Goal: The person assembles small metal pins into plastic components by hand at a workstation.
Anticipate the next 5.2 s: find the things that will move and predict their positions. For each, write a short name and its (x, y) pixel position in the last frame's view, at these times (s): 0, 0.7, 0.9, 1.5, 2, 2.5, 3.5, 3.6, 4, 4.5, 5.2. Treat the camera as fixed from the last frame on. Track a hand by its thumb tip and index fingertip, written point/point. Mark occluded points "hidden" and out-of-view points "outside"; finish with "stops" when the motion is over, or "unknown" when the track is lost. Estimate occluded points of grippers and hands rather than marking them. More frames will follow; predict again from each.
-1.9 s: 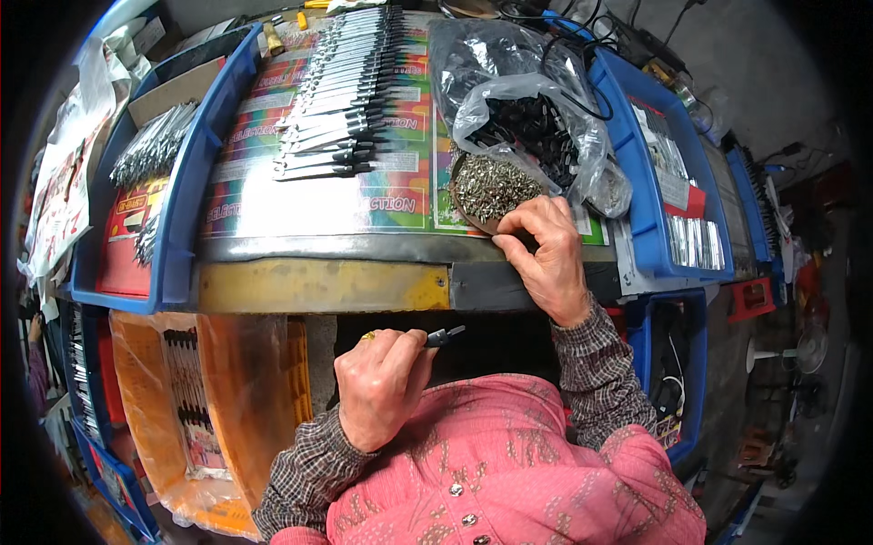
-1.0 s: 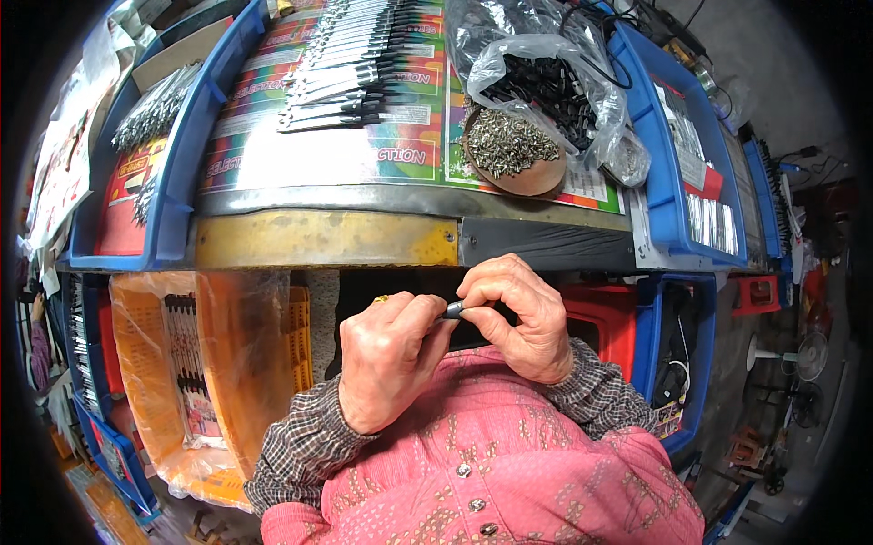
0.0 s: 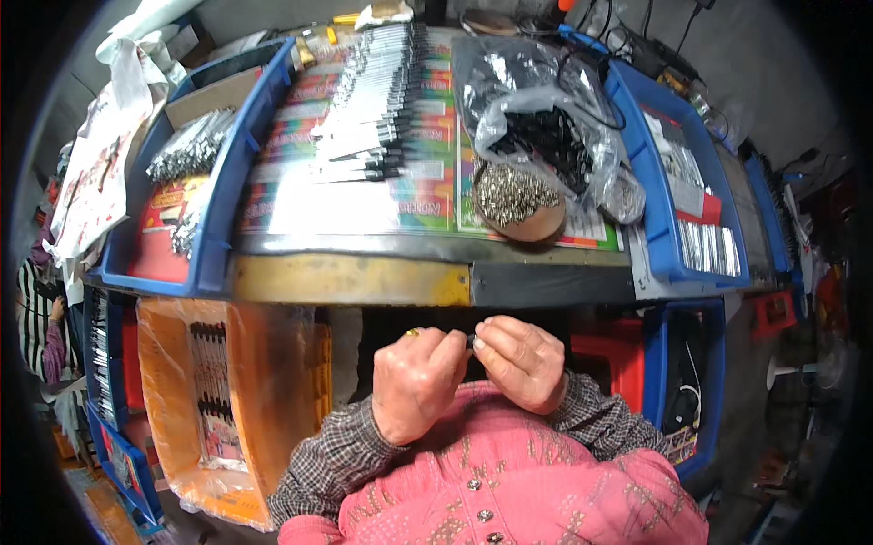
metal compass with black plastic head: (469, 342) (473, 343) (477, 348) (473, 347) (473, 339) (379, 192) (387, 28) (391, 29) (393, 30) hidden hidden
left hand: (459, 353)/(460, 339) (461, 353)/(462, 341) (463, 356)/(463, 344) (463, 357)/(461, 345) (470, 350)/(467, 336) (374, 203)/(368, 187) (380, 32)/(381, 28) (383, 30)/(385, 26) (387, 35)/(388, 27) (389, 36)/(395, 29) (333, 29)/(335, 21)
right hand: (489, 362)/(479, 342) (485, 350)/(483, 331) (486, 350)/(474, 333) (484, 346)/(472, 331) (478, 333)/(475, 333) (520, 275)/(525, 263) (519, 310)/(519, 286) (518, 312)/(519, 288) (515, 317)/(520, 288) (520, 310)/(521, 281) (511, 299)/(513, 281)

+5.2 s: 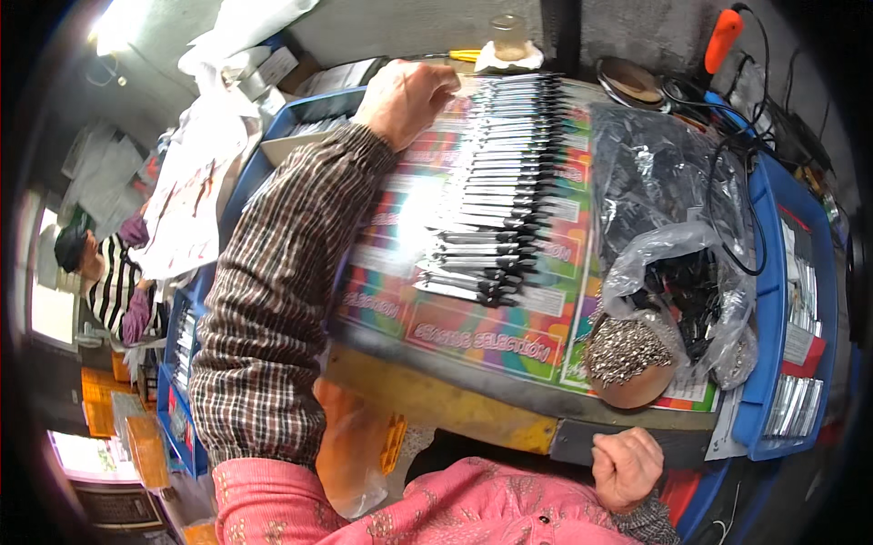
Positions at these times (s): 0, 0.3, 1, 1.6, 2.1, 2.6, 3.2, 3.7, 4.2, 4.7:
silver metal compass leg with pointed tip: hidden hidden hidden hidden hidden hidden (411, 296) (442, 346) (466, 364) (562, 444)
flat silver metal compass leg: hidden hidden hidden hidden hidden hidden hidden hidden (800, 375) (691, 474)
left hand: (447, 92)/(449, 83) (319, 179)/(317, 177) (302, 236)/(302, 235) (277, 231)/(280, 228) (254, 221)/(254, 216) (287, 256)/(295, 253) (392, 308)/(399, 306) (430, 355)/(429, 355) (458, 373)/(462, 371) (551, 457)/(553, 450)
right hand: (591, 448)/(599, 435) (598, 428)/(603, 423) (609, 415)/(609, 412) (630, 432)/(636, 431) (774, 402)/(779, 396) (796, 375)/(797, 366) (785, 374)/(787, 361) (783, 372)/(791, 359) (788, 389)/(793, 395) (683, 473)/(687, 457)

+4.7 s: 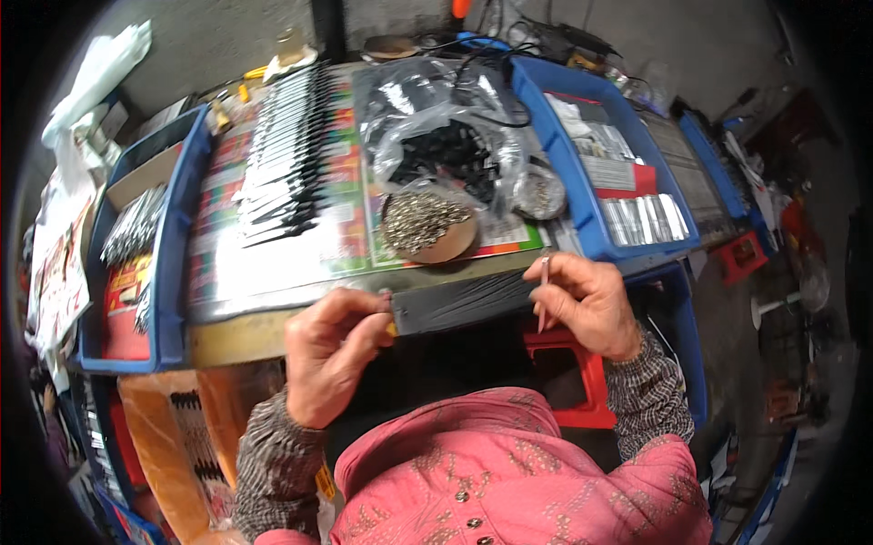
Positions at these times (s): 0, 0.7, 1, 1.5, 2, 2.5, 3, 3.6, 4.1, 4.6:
silver metal compass leg with pointed tip: (386, 302) (414, 338) (414, 338) (414, 339) (418, 339) (417, 337) (423, 347) (432, 339) (425, 326) (392, 326)
flat silver metal compass leg: (543, 290) (430, 341) (426, 339) (425, 341) (425, 340) (424, 337) (430, 347) (436, 341) (429, 329) (395, 330)
left hand: (382, 317)/(384, 313) (419, 349)/(417, 341) (424, 351)/(419, 343) (417, 348)/(422, 342) (418, 348)/(423, 345) (418, 346)/(424, 345) (425, 355)/(428, 352) (436, 349)/(430, 337) (429, 335)/(423, 322) (395, 334)/(391, 322)
right hand: (533, 291)/(527, 278) (426, 361)/(413, 309) (423, 362)/(407, 309) (424, 364)/(406, 316) (426, 362)/(406, 318) (425, 362)/(406, 317) (430, 359)/(410, 316) (438, 340)/(435, 329) (438, 322)/(437, 310) (462, 179)/(464, 171)

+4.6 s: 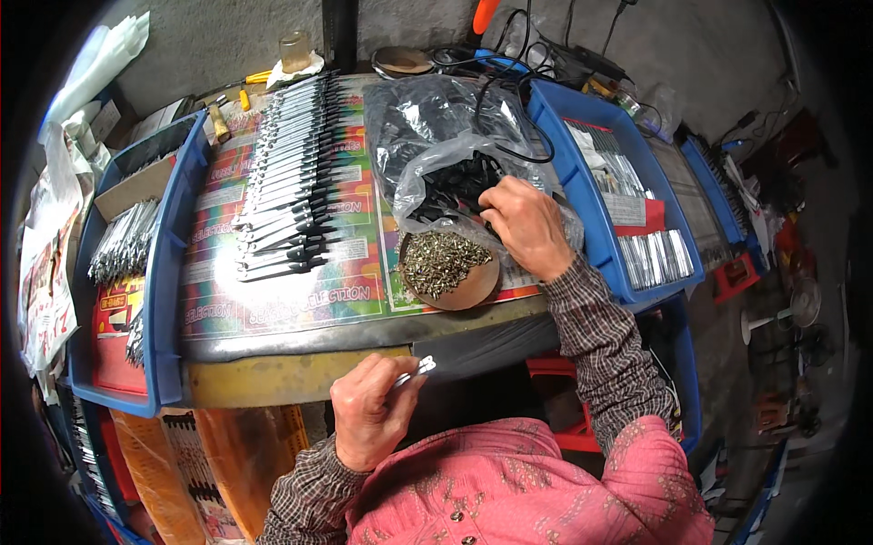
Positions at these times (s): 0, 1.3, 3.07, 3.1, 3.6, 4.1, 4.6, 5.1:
silver metal compass leg with pointed tip: (413, 371) (441, 393) hidden hidden hidden hidden hidden hidden
flat silver metal compass leg: (416, 375) (445, 397) hidden hidden hidden hidden hidden hidden
black plastic compass head: hidden (487, 362) (463, 422) (464, 422) (467, 434) (467, 434) (465, 430) (463, 423)
left hand: (416, 378)/(413, 368) (441, 402)/(441, 390) (449, 434)/(450, 423) (448, 434)/(448, 423) (453, 443)/(452, 433) (454, 442)/(453, 434) (451, 438)/(449, 428) (452, 432)/(450, 422)
right hand: (486, 212)/(487, 203) (487, 373)/(482, 348) (466, 427)/(461, 410) (466, 427)/(460, 410) (468, 437)/(463, 427) (468, 438)/(462, 427) (468, 433)/(461, 422) (466, 428)/(460, 416)

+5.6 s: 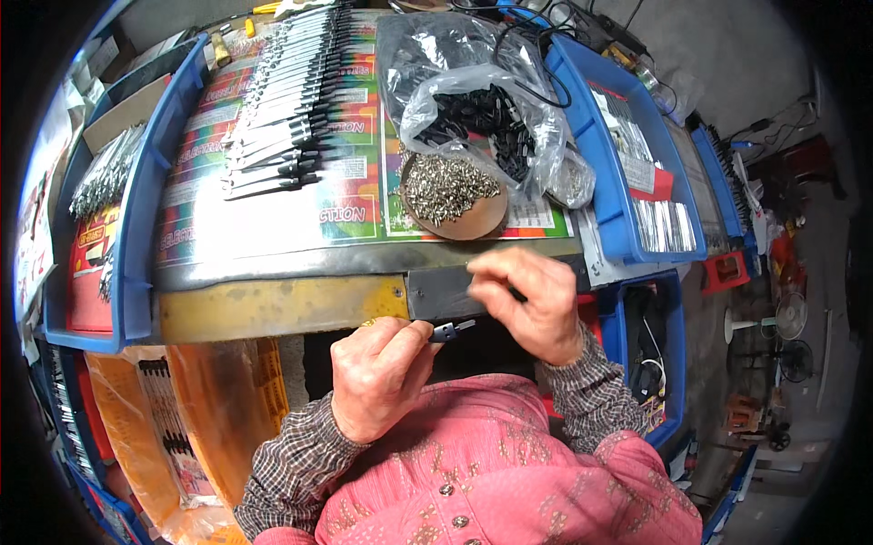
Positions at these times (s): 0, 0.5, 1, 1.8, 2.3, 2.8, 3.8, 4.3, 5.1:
black plastic compass head: (447, 331) (421, 316) (420, 316) (430, 343) (445, 347) (442, 348) (444, 343) (427, 326) (416, 323)
left hand: (425, 345)/(427, 332) (403, 329)/(397, 320) (403, 329)/(398, 323) (424, 349)/(424, 337) (430, 357)/(431, 345) (427, 360)/(429, 344) (428, 354)/(432, 338) (409, 339)/(411, 326) (401, 339)/(397, 324)
right hand: (472, 288)/(476, 263) (465, 243)/(473, 199) (470, 244)/(477, 220) (437, 337)/(442, 322) (457, 334)/(462, 327) (453, 340)/(456, 332) (456, 351)/(451, 323) (479, 259)/(479, 235) (463, 243)/(463, 216)

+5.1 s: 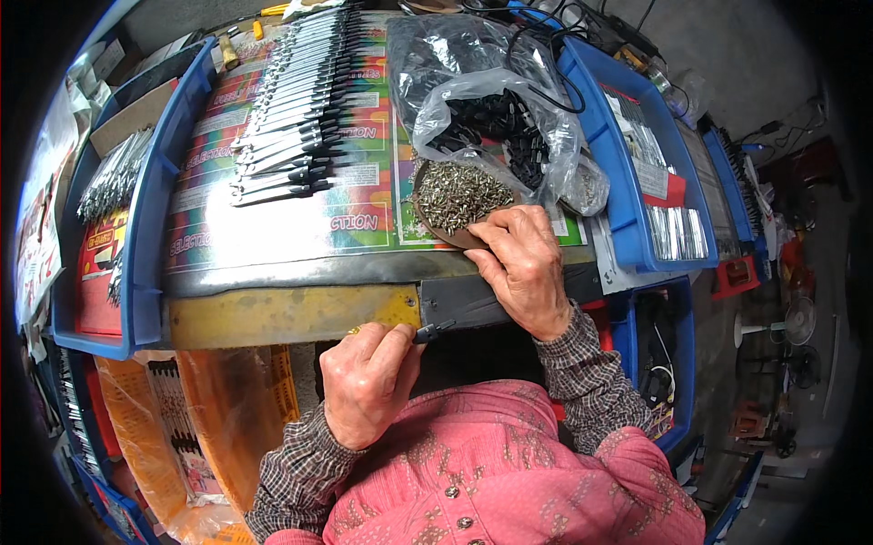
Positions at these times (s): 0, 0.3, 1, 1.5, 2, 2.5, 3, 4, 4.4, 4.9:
black plastic compass head: (428, 332) (429, 333) (441, 350) (440, 352) (438, 349) (432, 344) (428, 328) (300, 75) (319, 26) (338, 17)
left hand: (413, 348)/(409, 334) (415, 348)/(409, 336) (429, 360)/(425, 348) (433, 363)/(428, 352) (431, 362)/(426, 351) (421, 357)/(423, 343) (416, 342)/(409, 333) (284, 82)/(282, 73) (303, 31)/(305, 25) (323, 21)/(325, 14)
right hand: (476, 252)/(476, 224) (478, 250)/(482, 232) (452, 343)/(461, 331) (451, 351)/(458, 340) (451, 350)/(455, 339) (459, 360)/(447, 339) (476, 312)/(478, 299) (488, 305)/(486, 284) (490, 328)/(483, 304) (490, 339)/(490, 302)

